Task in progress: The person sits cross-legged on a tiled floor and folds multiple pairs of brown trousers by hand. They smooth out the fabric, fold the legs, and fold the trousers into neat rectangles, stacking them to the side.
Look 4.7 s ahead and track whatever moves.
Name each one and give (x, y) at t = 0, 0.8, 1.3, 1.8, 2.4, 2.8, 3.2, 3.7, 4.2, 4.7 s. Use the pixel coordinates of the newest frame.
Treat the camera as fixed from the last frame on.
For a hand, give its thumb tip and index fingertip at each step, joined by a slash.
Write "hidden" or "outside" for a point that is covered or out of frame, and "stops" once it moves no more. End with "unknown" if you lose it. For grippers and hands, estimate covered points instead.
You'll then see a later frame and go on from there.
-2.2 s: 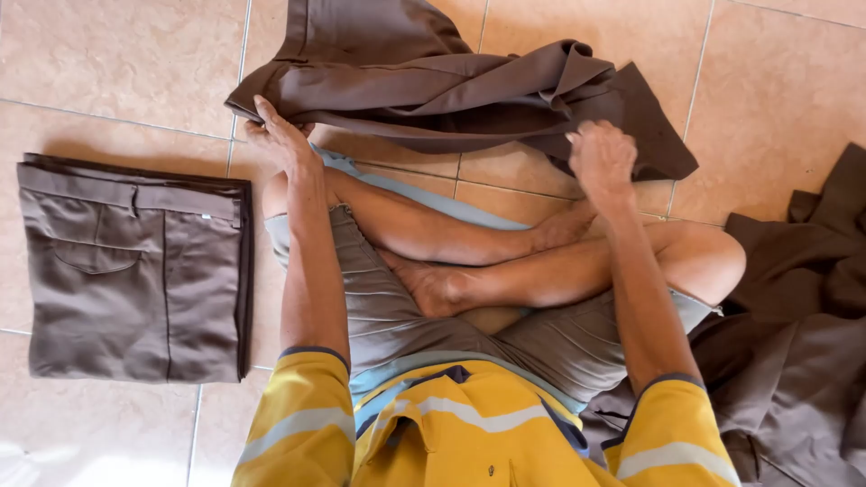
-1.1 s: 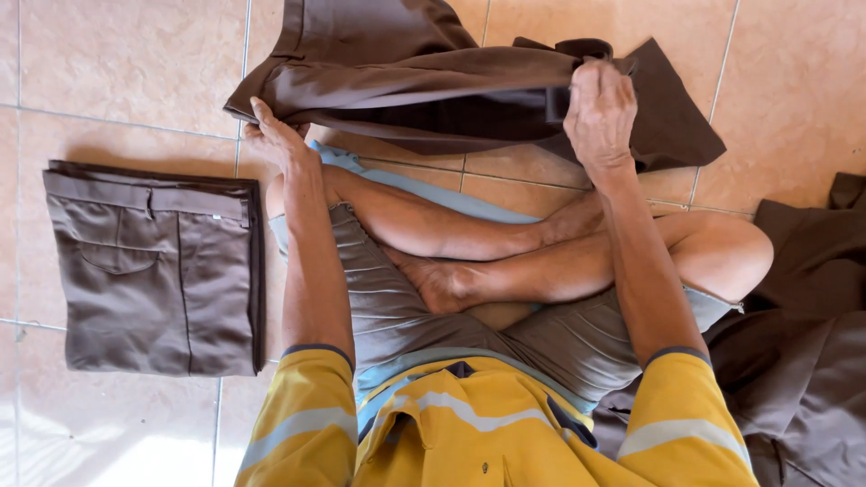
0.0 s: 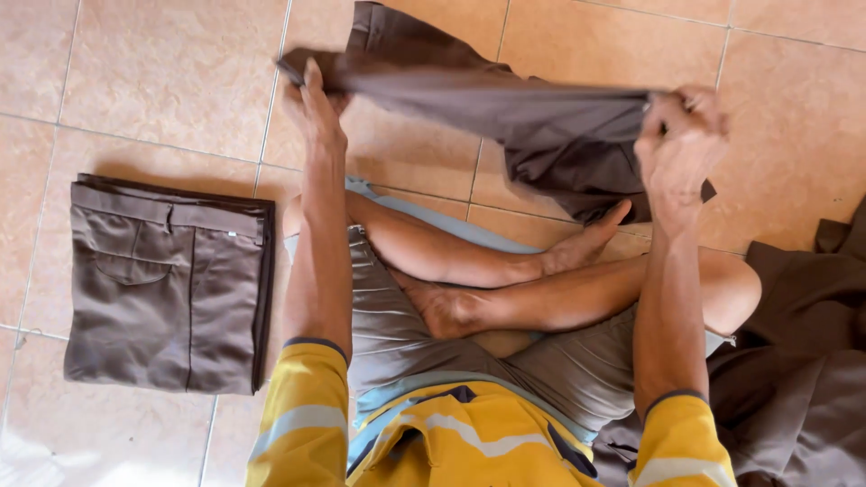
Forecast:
brown trousers: (494, 108) (490, 102) (415, 119) (442, 50) (461, 114) (436, 109) stops
left hand: (310, 60)/(321, 70) (481, 171)/(489, 144) (302, 50)/(310, 33) (273, 32)/(282, 5) (414, 163)/(416, 138) (394, 163)/(396, 138) (396, 166)/(392, 132) (395, 164)/(394, 135) (396, 181)/(390, 137) (395, 171)/(392, 134)
right hand: (664, 107)/(652, 115) (504, 165)/(504, 167) (518, 180)/(526, 170) (748, 94)/(731, 61) (574, 183)/(581, 176) (616, 172)/(624, 167) (601, 176)/(614, 183) (614, 164)/(631, 145) (606, 151)/(604, 139) (647, 119)/(640, 134)

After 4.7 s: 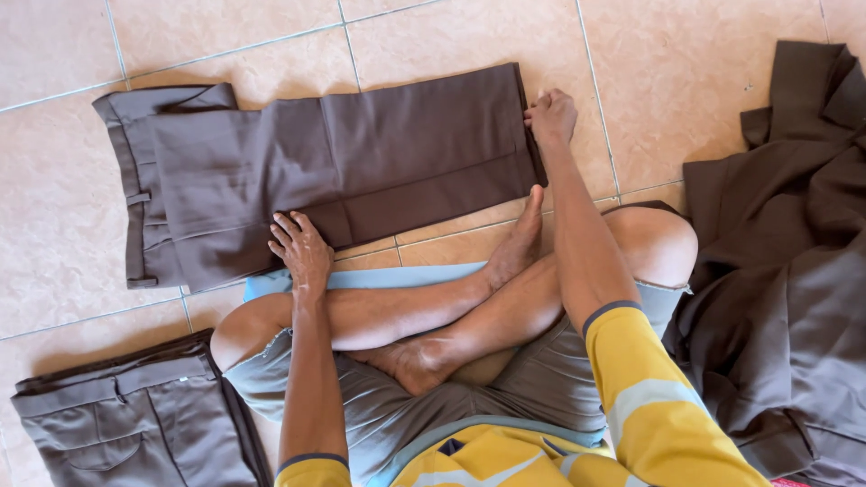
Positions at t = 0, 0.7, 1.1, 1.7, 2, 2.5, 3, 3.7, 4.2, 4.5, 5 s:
brown trousers: (325, 173) (324, 171) (339, 175) (345, 196) (338, 196) (316, 198) (288, 195) (329, 173) (309, 179) (289, 185) (323, 175)
left hand: (313, 244)/(291, 214) (320, 231)/(306, 202) (328, 226)/(319, 207) (351, 234)/(360, 236) (355, 243)/(363, 240) (378, 249)/(373, 222) (381, 249)/(378, 224) (469, 248)/(461, 213) (470, 243)/(471, 216) (480, 244)/(479, 217) (485, 240)/(477, 228)
right hand: (529, 90)/(530, 105) (527, 115)/(537, 98) (529, 119)/(545, 129) (542, 123)/(552, 129) (540, 126)/(544, 131) (484, 108)/(488, 105) (461, 156)/(474, 154) (504, 162)/(529, 142) (428, 122)/(429, 111) (354, 180)/(339, 169) (507, 139)/(522, 132)

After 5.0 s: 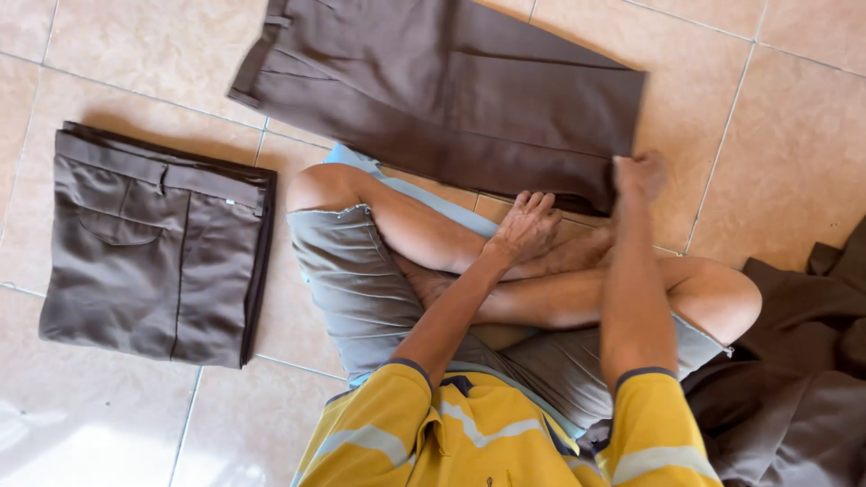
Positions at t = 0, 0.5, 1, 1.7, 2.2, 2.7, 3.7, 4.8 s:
brown trousers: (440, 97) (470, 90) (468, 85) (481, 104) (457, 92) (476, 99) (501, 103) (505, 71)
left hand: (555, 232)/(555, 217) (493, 144)/(466, 129) (487, 118)/(479, 114) (478, 141)/(477, 131) (502, 205)/(514, 179) (525, 216)/(520, 208) (402, 113)/(394, 115) (467, 6)/outside
right hand: (611, 159)/(628, 160) (637, 175)/(644, 179) (636, 165)/(643, 171) (687, 145)/(700, 147) (530, 24)/(527, 15) (559, 159)/(569, 165) (564, 154)/(594, 148) (533, 160)/(558, 141)

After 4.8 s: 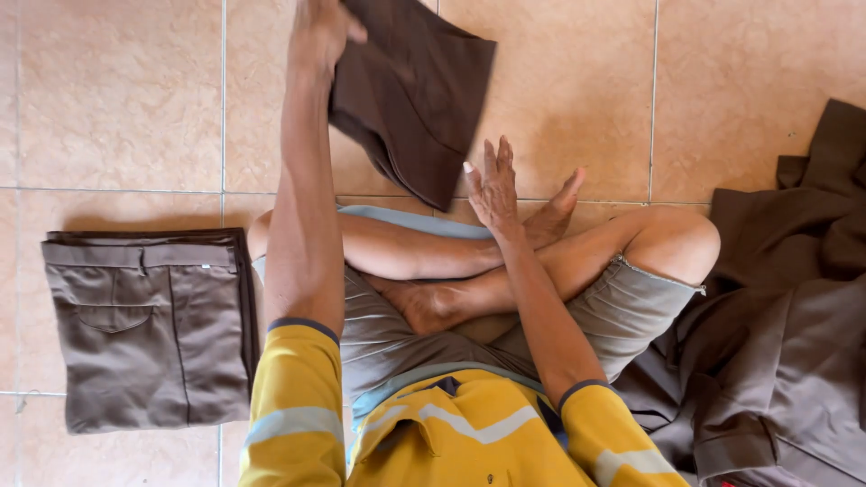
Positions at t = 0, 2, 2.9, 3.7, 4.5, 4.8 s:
brown trousers: (410, 95) (470, 106) (465, 104) (461, 100) (468, 89) (451, 97)
left hand: (354, 49)/(363, 37) (374, 138)/(346, 144) (431, 176)/(426, 187) (356, 126)/(359, 139) (488, 187)/(499, 148) (424, 193)/(439, 156)
right hand: (470, 165)/(490, 141) (514, 175)/(539, 162) (527, 140)/(540, 115) (489, 229)/(484, 215) (526, 156)/(527, 151) (524, 147)/(545, 147)

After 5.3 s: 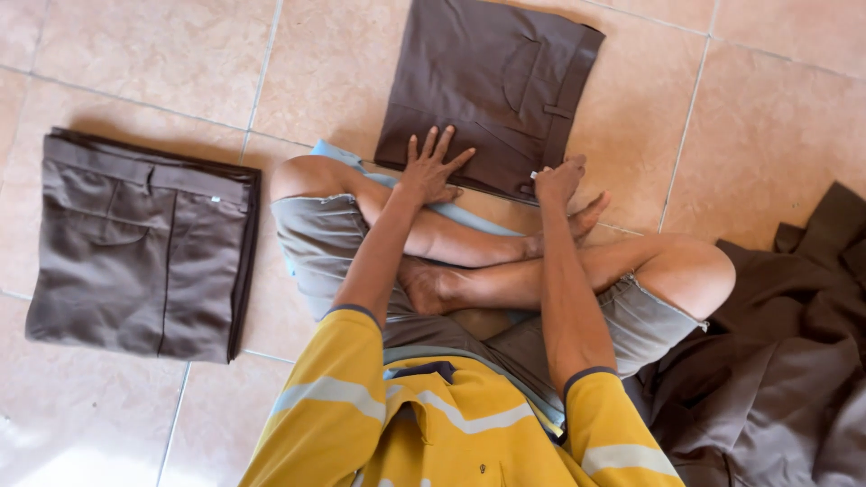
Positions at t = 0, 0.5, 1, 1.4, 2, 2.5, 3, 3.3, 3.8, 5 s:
brown trousers: (487, 97) (491, 101) (489, 98) (489, 118) (485, 122) (490, 123) (488, 119) (489, 112) (324, 90) (119, 264)
left hand: (460, 193)/(473, 150) (462, 136)/(443, 101) (453, 134)/(427, 94) (449, 142)/(418, 108) (411, 126)/(386, 119) (411, 116)/(385, 115) (414, 123)/(386, 115) (410, 124)/(396, 114) (230, 165)/(237, 159) (148, 335)/(114, 340)
right hand: (547, 168)/(569, 159) (494, 155)/(526, 125) (490, 158)/(528, 135) (529, 160)/(560, 146) (531, 146)/(560, 151) (538, 143)/(566, 154) (534, 146)/(564, 151) (536, 143)/(561, 133) (408, 89)/(409, 65) (177, 193)/(146, 183)

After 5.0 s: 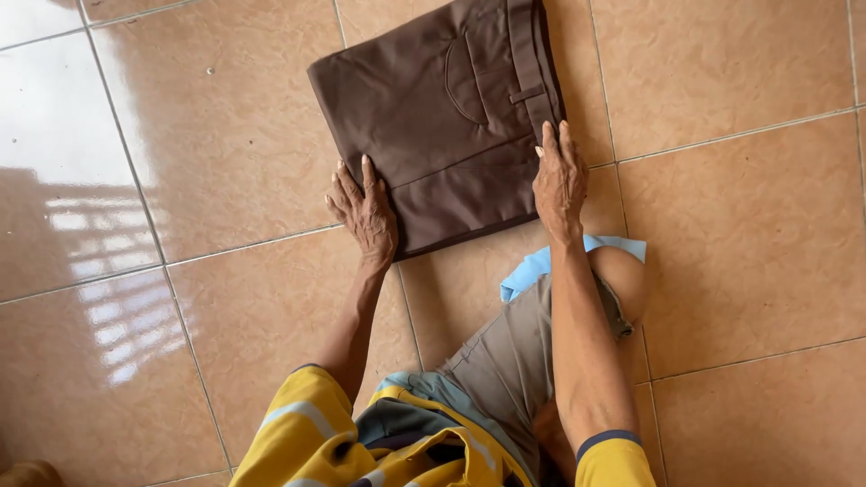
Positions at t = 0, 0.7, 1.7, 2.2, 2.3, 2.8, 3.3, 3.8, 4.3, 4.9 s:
brown trousers: (440, 129) (553, 227) stops
brown trousers: hidden hidden outside outside outside outside outside outside (767, 419) (760, 403)
left hand: (379, 186)/(362, 162) (483, 211)/(451, 169) outside outside outside outside outside outside (654, 337)/(647, 299) (702, 358)/(693, 343)
right hand: (542, 152)/(544, 124) (658, 277)/(731, 277) outside outside outside outside outside outside (773, 472)/outside (712, 422)/(718, 422)

